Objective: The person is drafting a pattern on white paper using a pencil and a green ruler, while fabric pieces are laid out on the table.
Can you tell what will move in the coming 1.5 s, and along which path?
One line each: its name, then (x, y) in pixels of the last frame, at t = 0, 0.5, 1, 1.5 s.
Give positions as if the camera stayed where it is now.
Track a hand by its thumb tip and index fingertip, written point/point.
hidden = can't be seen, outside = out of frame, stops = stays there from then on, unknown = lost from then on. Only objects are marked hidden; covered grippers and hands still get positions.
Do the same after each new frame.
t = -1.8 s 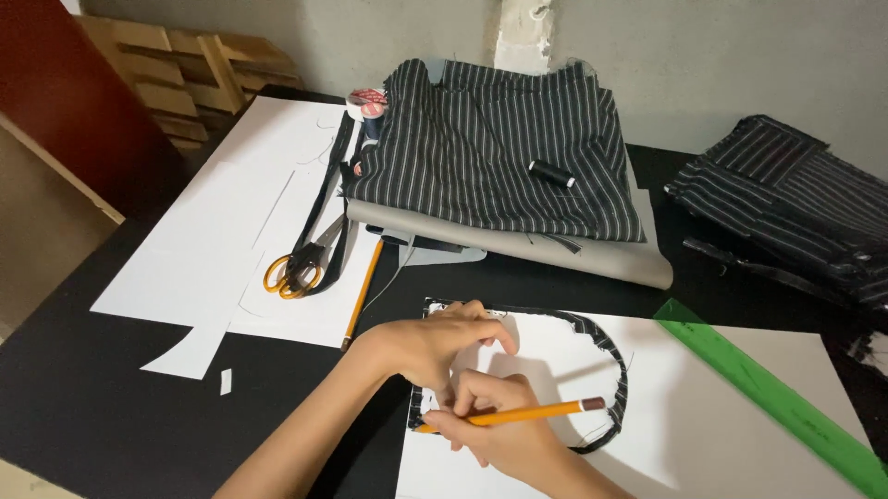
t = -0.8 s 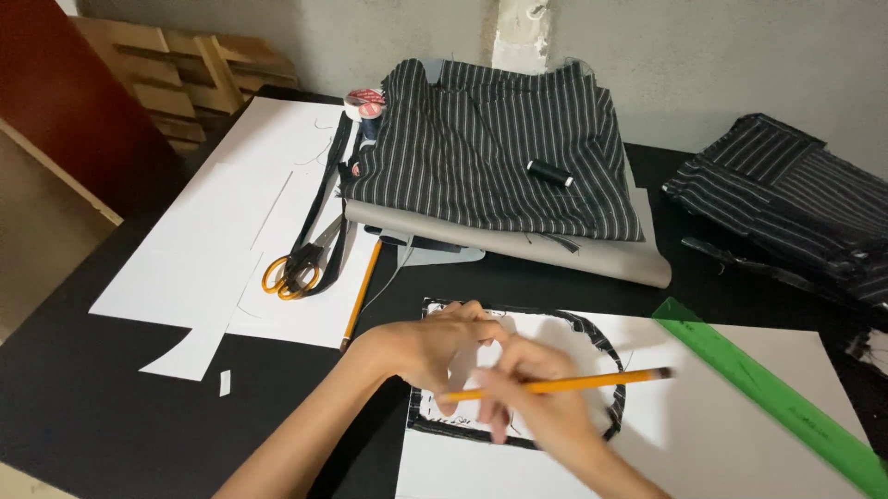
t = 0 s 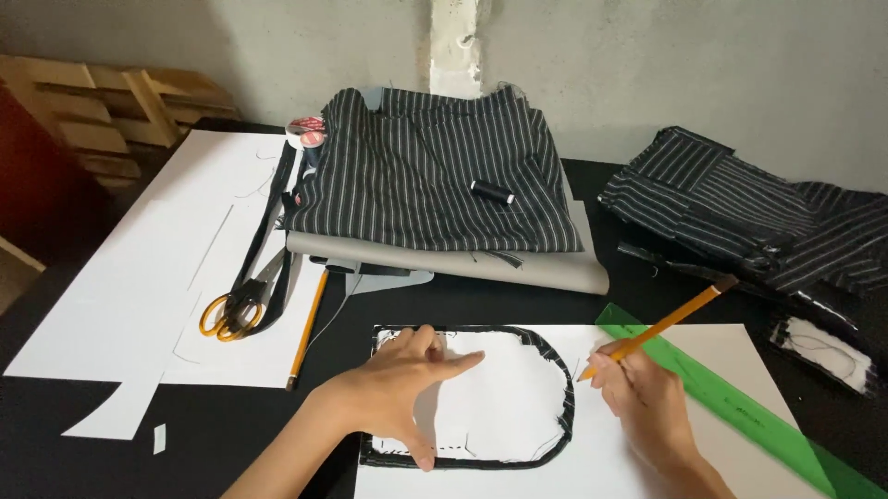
orange pencil with brown end: (658, 327) (650, 330) (592, 417) hidden
rounded white-lined fabric piece with dark edges: (469, 396) (471, 395) (471, 397) (671, 310)
left hand: (427, 471)/(481, 358) (428, 471)/(482, 358) (462, 438)/(461, 304) (358, 268)/(376, 259)
right hand: (601, 357)/(596, 381) (594, 361)/(592, 382) (551, 403)/(576, 387) (803, 326)/(785, 307)

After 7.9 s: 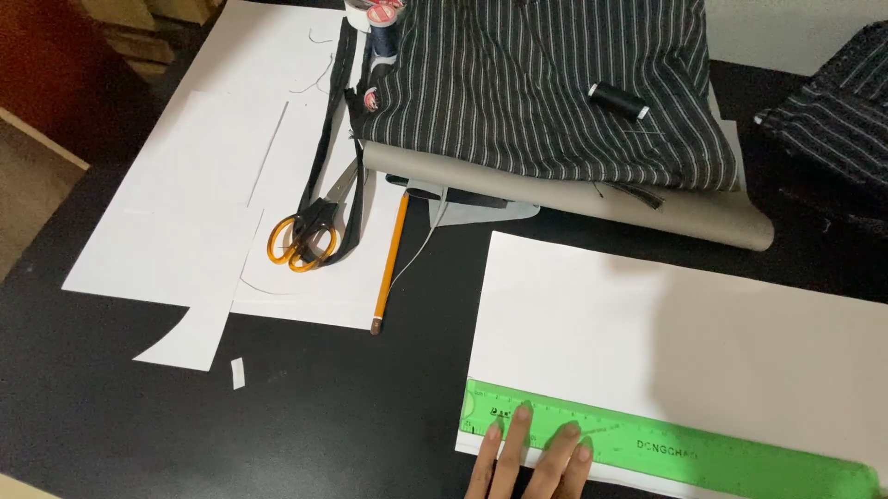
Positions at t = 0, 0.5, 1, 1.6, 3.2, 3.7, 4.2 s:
green plastic ruler: (666, 446) (670, 450) (675, 450) (650, 445) (619, 427) (697, 454) (644, 430)
left hand: (583, 445)/(575, 435) (591, 452)/(591, 437) (592, 462)/(599, 442) outside/(571, 458) (397, 447)/(434, 426) (421, 467)/(435, 476) (421, 470)/(436, 479)

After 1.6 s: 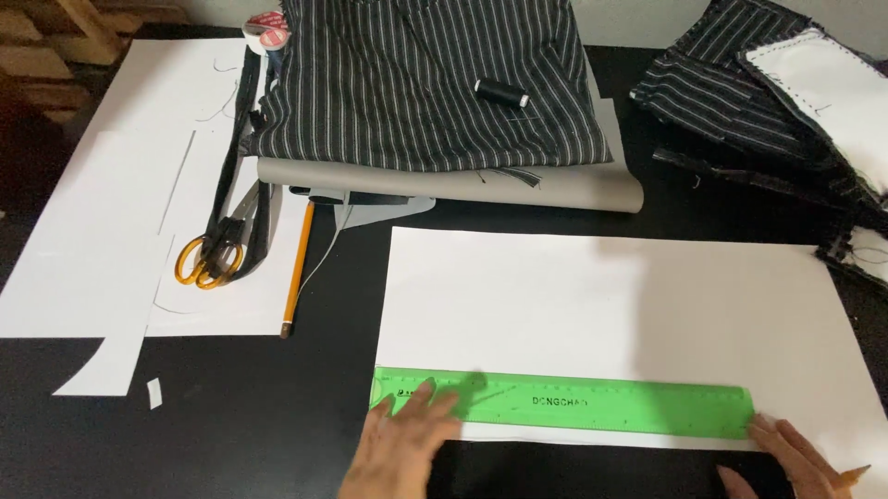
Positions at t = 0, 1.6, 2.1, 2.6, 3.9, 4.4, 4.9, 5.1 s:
left hand: (482, 465)/(460, 420) (314, 439)/(346, 414) (319, 449)/(324, 453) (318, 452)/(324, 455) (328, 450)/(334, 450) (328, 446)/(335, 449) (323, 450)/(332, 456) (324, 452)/(330, 455)
right hand: (725, 476)/(752, 423) (787, 459)/(749, 425) unknown

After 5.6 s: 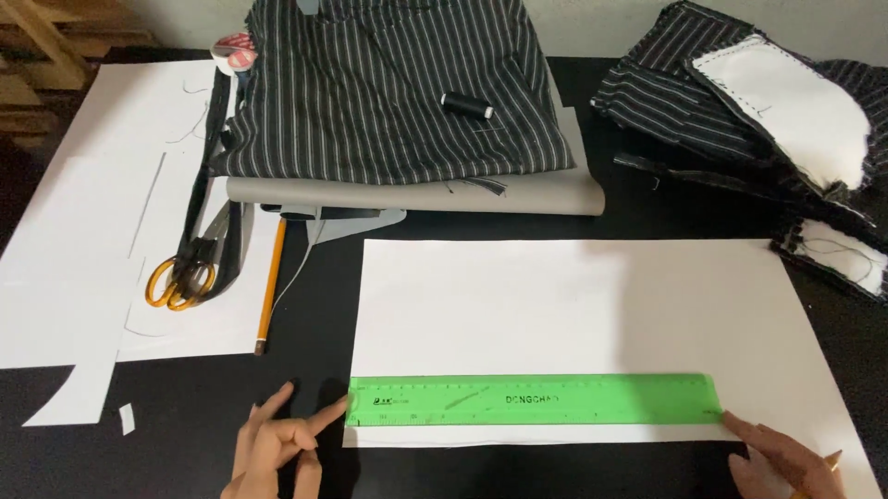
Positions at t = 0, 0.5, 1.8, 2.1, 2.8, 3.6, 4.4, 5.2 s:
orange pencil with brown end: (830, 463) hidden hidden (859, 413) (771, 389) (764, 353) (796, 406) (681, 353)
left hand: (296, 465)/(308, 467) (297, 462)/(304, 471) (333, 435)/(374, 417) outside/(596, 490) (537, 423)/(532, 406) (540, 420)/(523, 389) (534, 420)/(541, 387) (536, 407)/(540, 390)

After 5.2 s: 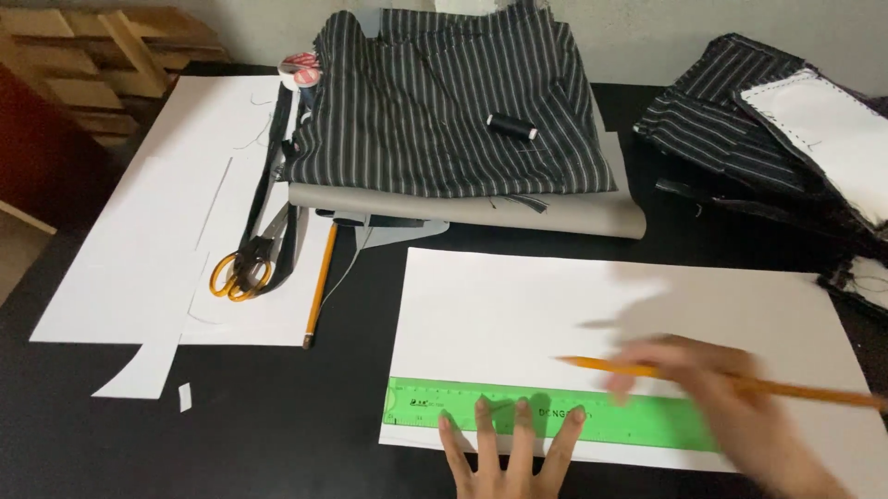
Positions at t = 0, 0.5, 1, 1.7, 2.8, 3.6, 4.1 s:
orange pencil with brown end: (721, 381) (479, 339) (482, 354) (600, 372) (728, 390) (713, 370) (763, 369)
left hand: (570, 422)/(577, 404) (561, 413)/(557, 410) (554, 421)/(563, 408) (564, 424)/(576, 403) stops
right hand: (679, 365)/(628, 374) (413, 348)/(445, 360) (419, 364)/(451, 372) (521, 373)/(568, 386) (635, 378)/(688, 399) (614, 376)/(664, 377) (643, 354)/(666, 379)

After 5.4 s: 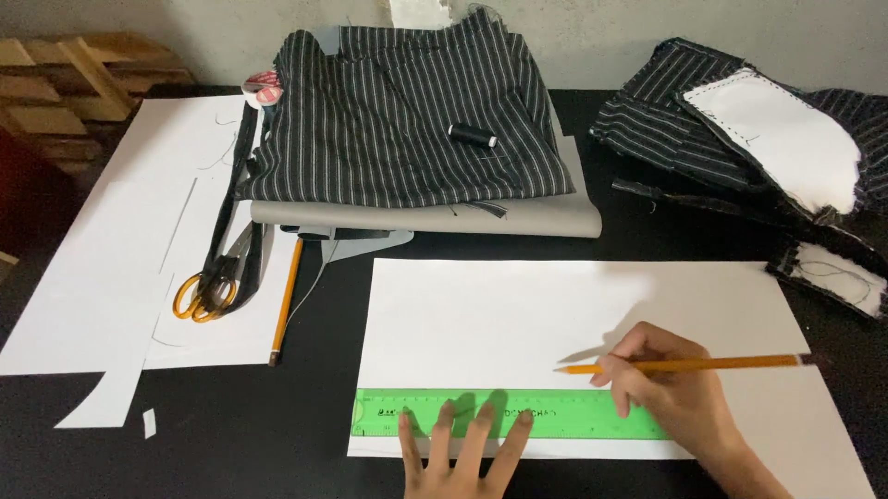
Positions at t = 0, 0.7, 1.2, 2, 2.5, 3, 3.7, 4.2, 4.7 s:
orange pencil with brown end: (687, 365) (686, 364) (721, 352) (746, 340) (748, 342) (748, 341) (752, 344) (640, 394) (633, 387)
green plastic ruler: (530, 414) (528, 413) (531, 414) (529, 396) (570, 369) (573, 362) (573, 360) stops
left hand: (525, 442)/(526, 413) (541, 450)/(525, 414) (533, 447)/(527, 413) (549, 453)/(535, 406) (576, 398)/(565, 292) (579, 399)/(566, 293) (579, 398)/(565, 291) (406, 243)/(427, 211) (263, 216)/(310, 227)
right hand: (606, 365)/(623, 389) (597, 364)/(639, 392) (641, 343)/(670, 372) (663, 314)/(658, 348) (662, 313)/(659, 346) (661, 315)/(657, 343) (677, 310)/(653, 326) (579, 404)/(584, 333) (577, 416)/(581, 331)

